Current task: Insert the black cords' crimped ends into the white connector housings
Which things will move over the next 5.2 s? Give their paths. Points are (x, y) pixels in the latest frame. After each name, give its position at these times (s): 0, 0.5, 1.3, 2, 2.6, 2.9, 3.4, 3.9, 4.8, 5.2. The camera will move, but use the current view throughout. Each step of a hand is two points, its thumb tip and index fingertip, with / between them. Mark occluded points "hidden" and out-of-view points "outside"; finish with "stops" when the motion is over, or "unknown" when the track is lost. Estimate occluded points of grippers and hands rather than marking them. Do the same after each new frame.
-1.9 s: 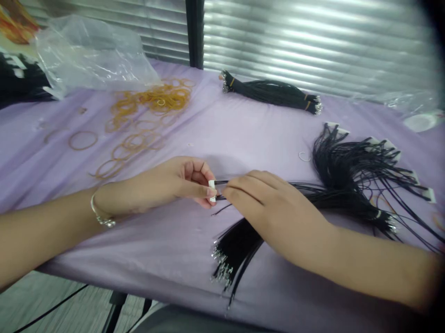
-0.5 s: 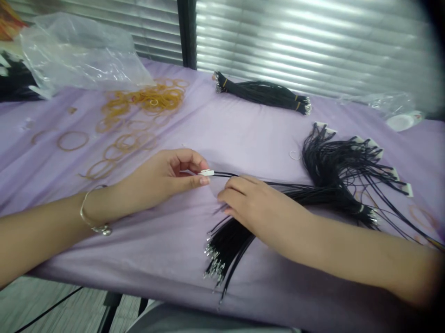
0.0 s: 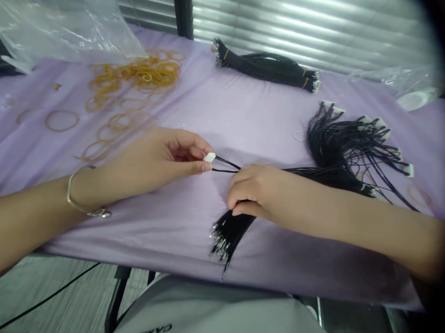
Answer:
white connector housing with attached cords: (209, 159) (207, 171) (206, 169) (206, 168) (205, 171) stops
black cord with crimped end: hidden (225, 205) (221, 185) (225, 177) (223, 184) (224, 180) (220, 180) (216, 179) stops
left hand: (213, 168)/(214, 166) (214, 181)/(214, 182) (214, 176)/(217, 177) (214, 174)/(217, 179) (210, 176)/(214, 178) (211, 176)/(215, 177) (212, 175)/(215, 178) (212, 176)/(215, 178) (213, 175)/(214, 178) (215, 179)/(215, 182)
right hand: (233, 208)/(235, 213) (234, 196)/(233, 202) (234, 185)/(231, 190) (236, 182)/(239, 189) (235, 187)/(236, 193) (235, 183)/(236, 191) (231, 181)/(230, 189) (227, 182)/(225, 190) (226, 179)/(225, 188) (223, 183)/(219, 188)

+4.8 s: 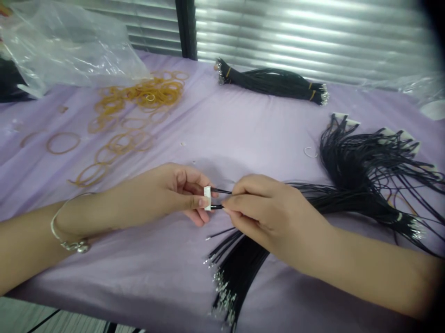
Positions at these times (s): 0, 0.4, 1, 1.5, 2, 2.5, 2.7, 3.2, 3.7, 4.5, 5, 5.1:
black cord with crimped end: hidden hidden hidden (222, 241) (230, 191) (229, 193) (229, 194) (228, 196) (228, 197) (227, 199) stops
left hand: (214, 203)/(216, 207) (216, 208)/(216, 212) (215, 204)/(218, 208) (216, 206)/(217, 208) (213, 203)/(222, 209) (214, 205)/(223, 210) (212, 208)/(224, 211) (214, 209)/(219, 217) (214, 208)/(218, 219) (214, 207)/(219, 214) (213, 208)/(216, 219) (214, 209)/(216, 220)
right hand: (230, 208)/(229, 217) (226, 214)/(222, 217) (240, 240)/(239, 249) (236, 234)/(231, 243) (243, 195)/(242, 203) (243, 197)/(242, 204) (243, 197)/(243, 204) (243, 199)/(241, 206) (244, 201)/(244, 208) (244, 205)/(243, 215) (239, 206)/(239, 214) (236, 205)/(236, 213)

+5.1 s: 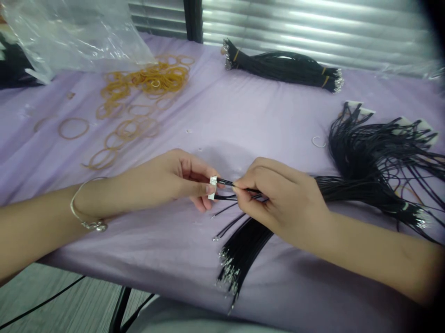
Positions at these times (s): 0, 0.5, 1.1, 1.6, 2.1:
left hand: (220, 193)/(222, 203) (221, 192)/(224, 192) (220, 194)/(222, 191) (219, 195)/(224, 200) (222, 197)/(223, 203)
right hand: (241, 190)/(241, 198) (252, 183)/(252, 190) (242, 189)/(243, 196) (237, 194)/(238, 195) (231, 191)/(229, 194)

